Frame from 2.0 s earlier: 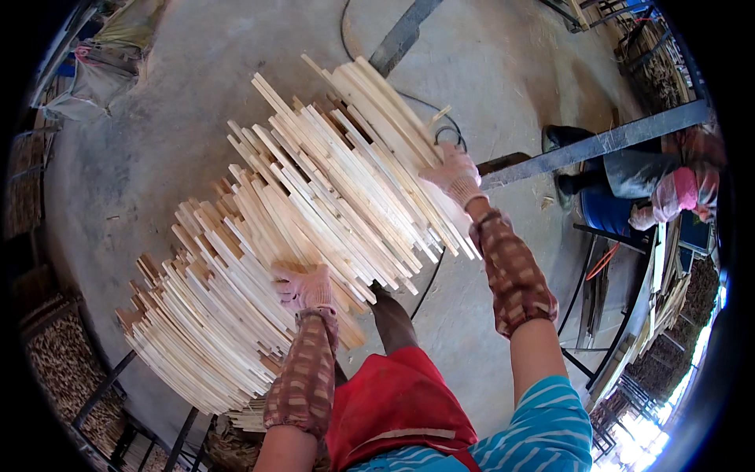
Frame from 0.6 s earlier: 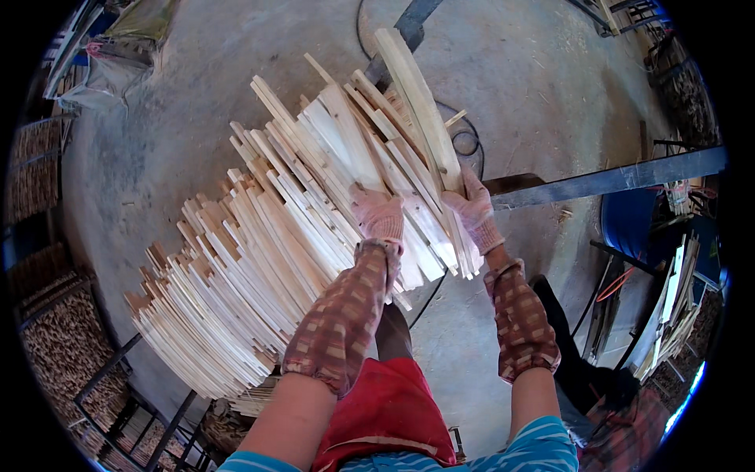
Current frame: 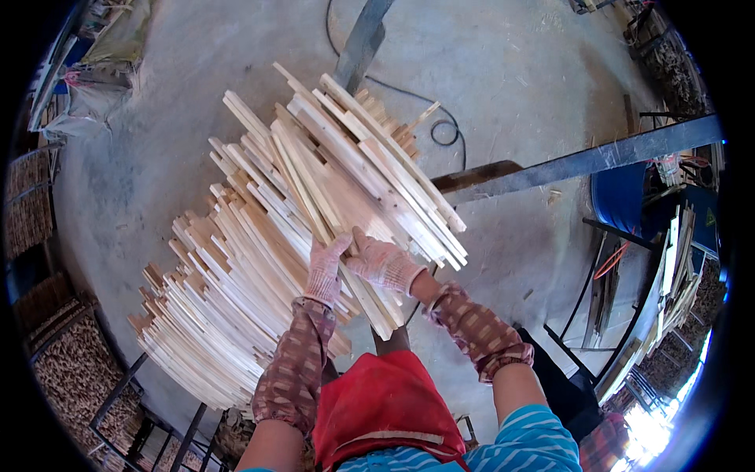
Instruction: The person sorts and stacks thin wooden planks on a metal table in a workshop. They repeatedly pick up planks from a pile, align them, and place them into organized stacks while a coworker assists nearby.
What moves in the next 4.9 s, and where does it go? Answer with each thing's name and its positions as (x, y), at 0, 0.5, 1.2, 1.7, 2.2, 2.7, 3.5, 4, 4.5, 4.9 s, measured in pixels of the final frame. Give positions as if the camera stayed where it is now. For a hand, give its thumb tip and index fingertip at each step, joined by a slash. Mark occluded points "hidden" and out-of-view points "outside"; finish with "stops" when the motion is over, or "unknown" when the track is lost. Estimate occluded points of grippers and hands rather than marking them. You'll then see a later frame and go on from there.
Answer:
small bunch of pale slats: (335, 227) (315, 221) (314, 215) (319, 194) (321, 202) (312, 208) stops
long pale slat: hidden hidden hidden hidden (403, 152) (411, 126) (393, 138) (394, 148) (393, 145) (388, 149)
left hand: (349, 234)/(337, 221) (328, 221)/(312, 210) (337, 218)/(309, 209) (316, 213)/(283, 205) (317, 196)/(269, 184) (399, 145)/(397, 118) (395, 162)/(395, 153) (344, 80)/(320, 73) (332, 80)/(323, 83) (327, 82)/(325, 75)
right hand: (348, 259)/(359, 228) (374, 195)/(389, 156) (341, 232)/(354, 218) (328, 251)/(341, 208) (350, 224)/(355, 224) (455, 186)/(458, 179) (403, 163)/(401, 150) (407, 166)/(403, 162) (406, 164)/(403, 156) (398, 161)/(404, 157)

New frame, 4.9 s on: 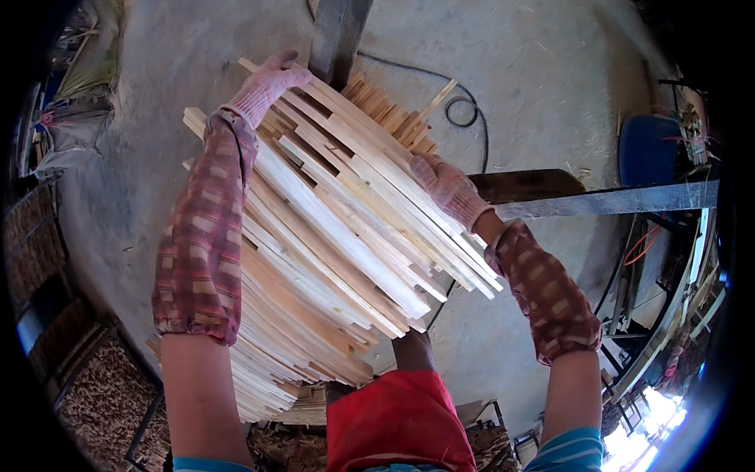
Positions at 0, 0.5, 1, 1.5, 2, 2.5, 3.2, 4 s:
long pale slat: (395, 153) (377, 137) (381, 167) (381, 167) (381, 167) (381, 167) (381, 167) hidden
large bunch of pale slats: hidden hidden (280, 314) (281, 283) (286, 281) (287, 286) (302, 309) (371, 186)
left hand: (305, 73)/(303, 64) (312, 80)/(306, 67) (255, 310)/(223, 304) (336, 317)/(286, 323) (333, 314)/(284, 326) (331, 312)/(282, 327) (326, 342)/(276, 330) (413, 234)/(334, 237)
right hand: (411, 166)/(417, 157) (397, 166)/(421, 143) (387, 181)/(425, 136) (354, 281)/(385, 233) (385, 241)/(388, 228) (349, 276)/(366, 231) (339, 336)/(331, 321) (422, 195)/(430, 163)

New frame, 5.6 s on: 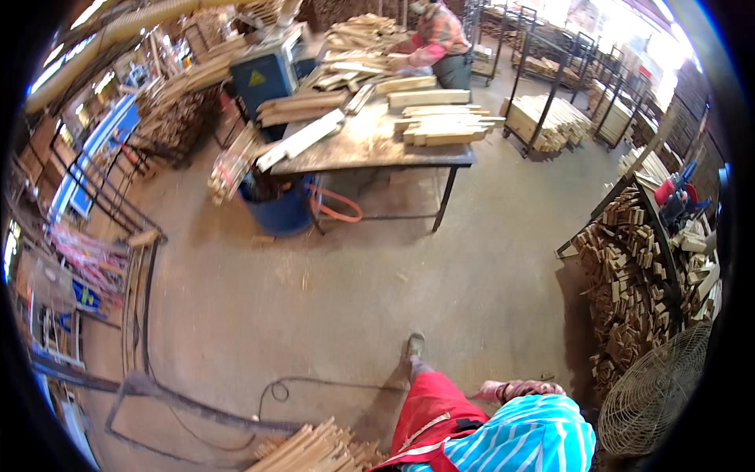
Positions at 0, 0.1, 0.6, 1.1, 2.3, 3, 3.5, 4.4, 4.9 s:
small stack of tan planks: (405, 85) (405, 85) (405, 85) (405, 85) (405, 85) (405, 85) (428, 94) (420, 96) (420, 96)
bundle of narrow tan planks: hidden hidden hidden hidden (406, 82) (406, 82) (406, 82) (406, 82) (399, 98)
left hand: (356, 432)/(357, 436) (351, 416)/(353, 419) (363, 279)/(363, 282) (445, 179)/(442, 182) (445, 162)/(443, 180) (463, 114)/(455, 118) (431, 102)/(423, 105) (427, 90)/(418, 98) (403, 101)/(400, 107)
right hand: (471, 395)/(475, 396) (465, 393)/(468, 392) (451, 264)/(447, 266) (518, 328)/(522, 328) (516, 128)/(514, 132) (481, 107)/(480, 113) (463, 85)/(464, 96) (443, 79)/(444, 84) (433, 77)/(432, 83)

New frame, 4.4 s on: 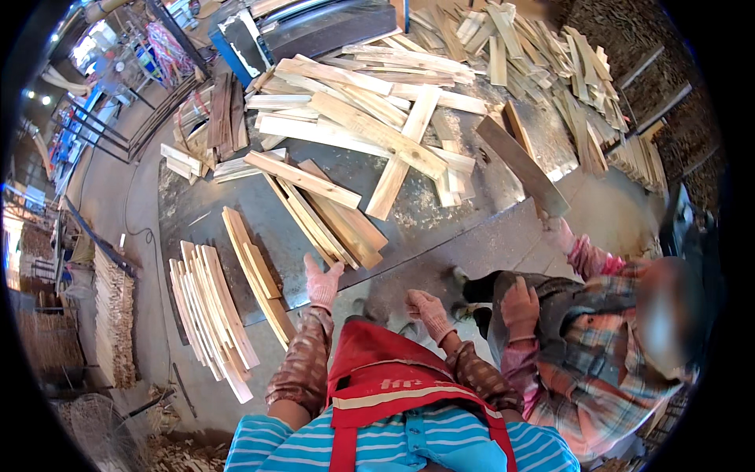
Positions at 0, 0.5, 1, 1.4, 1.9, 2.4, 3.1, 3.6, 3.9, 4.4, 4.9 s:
bundle of narrow tan planks: (310, 221) (300, 219) (313, 213) (343, 221) (327, 219) (324, 232) (324, 220) stops
narrow knotty plank: (303, 179) (303, 179) (303, 179) (336, 169) (329, 167) (335, 221) (327, 203) (327, 203) (327, 203) hidden hidden
thin pinkish plank: (346, 206) (346, 206) (346, 206) (346, 206) (346, 206) (346, 206) (371, 193) (294, 226) (301, 235) (305, 223) (370, 173)
thick yellowish plank: hidden hidden hidden hidden (349, 145) (349, 145) (345, 172) (350, 184) (359, 190) (360, 193) (366, 187)
left hand: (340, 266)/(305, 256) (320, 227)/(300, 228) (342, 247)/(335, 232) (363, 231)/(337, 229) (341, 235)/(328, 227) (349, 238)/(319, 244) (350, 223)/(342, 216) (309, 231)/(307, 229) (315, 237)/(312, 237) (315, 230)/(316, 227) (382, 189)/(384, 188)
right hand: (413, 292)/(407, 295) (416, 265)/(416, 264) (376, 219)/(376, 219) (384, 211)/(386, 188) (376, 190)/(379, 177) (374, 248)/(372, 232) (396, 205)/(387, 204) (389, 229)/(391, 214) (389, 214)/(379, 217) (388, 234)/(389, 230) (394, 202)/(400, 188)

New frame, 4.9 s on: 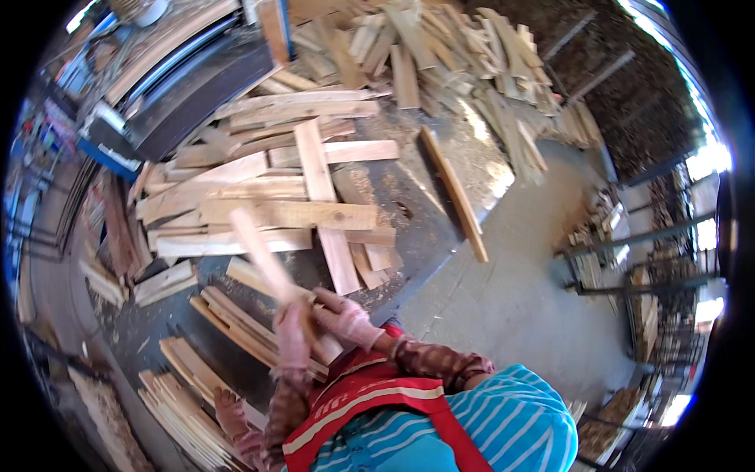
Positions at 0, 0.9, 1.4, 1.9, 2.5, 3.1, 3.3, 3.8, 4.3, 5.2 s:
thin pinkish plank: (281, 281) (470, 179) (453, 183) (456, 188) (453, 187) hidden hidden hidden hidden (450, 185)
thick yellowish plank: (265, 283) (265, 283) (265, 283) (265, 283) (265, 283) (265, 283) (265, 283) (265, 283) (265, 283) (288, 279)
wide rough plank: (289, 215) (289, 215) (290, 218) (279, 242) (255, 289) (216, 361) (197, 347) (179, 404) (198, 403) (184, 412)
long pale pink plank: (324, 206) (324, 206) (324, 206) (324, 206) (324, 206) (331, 211) (247, 288) hidden hidden hidden
left hand: (298, 303)/(300, 298) (382, 249)/(359, 236) (324, 229)/(307, 246) (294, 255)/(295, 249) (266, 305)/(279, 276) (249, 360)/(245, 344) (229, 347)/(220, 330) (209, 415)/(191, 406) (217, 406)/(193, 411) (222, 376)/(187, 380)
right hand: (315, 313)/(318, 289) (477, 210)/(475, 195) (454, 210)/(466, 197) (460, 214)/(468, 185) (444, 186)/(454, 163) (315, 222)/(326, 191) (243, 302)/(240, 272) (208, 389)/(201, 376) (271, 332)/(271, 324) (325, 311)/(312, 282)

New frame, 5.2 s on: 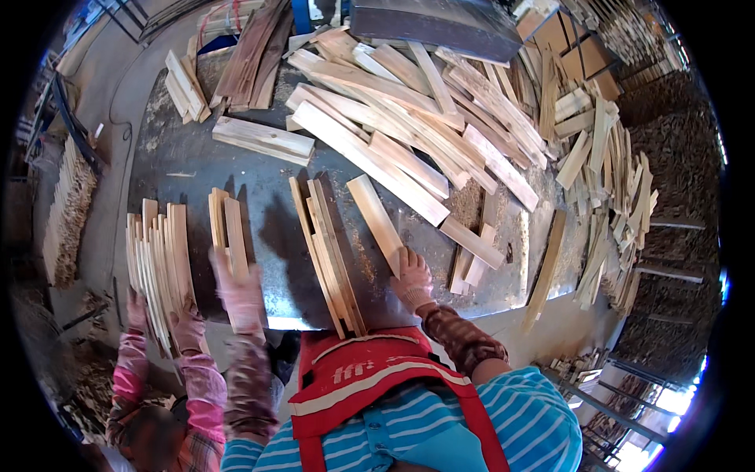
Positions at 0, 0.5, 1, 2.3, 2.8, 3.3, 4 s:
bundle of narrow tan planks: (328, 257) (330, 245) (330, 240) (325, 248) (334, 260) (335, 252) (335, 252)
long whitish plank: (372, 163) (361, 177) (357, 157) (342, 158) (348, 250) (345, 234) hidden
wide tan plank: hidden hidden hidden (313, 244) (311, 259) (304, 263) (369, 210)
left hand: (256, 270)/(215, 250) (355, 271)/(313, 263) (359, 270)/(320, 261) (333, 275)/(316, 270) (314, 275)/(311, 270) (291, 275)/(307, 263) (329, 266)/(314, 252)
right hand: (393, 277)/(404, 247) (402, 218)/(403, 185) (406, 222)/(417, 190) (376, 222)/(381, 190) (362, 274)/(361, 255) (321, 290)/(328, 255) (397, 253)/(388, 225)

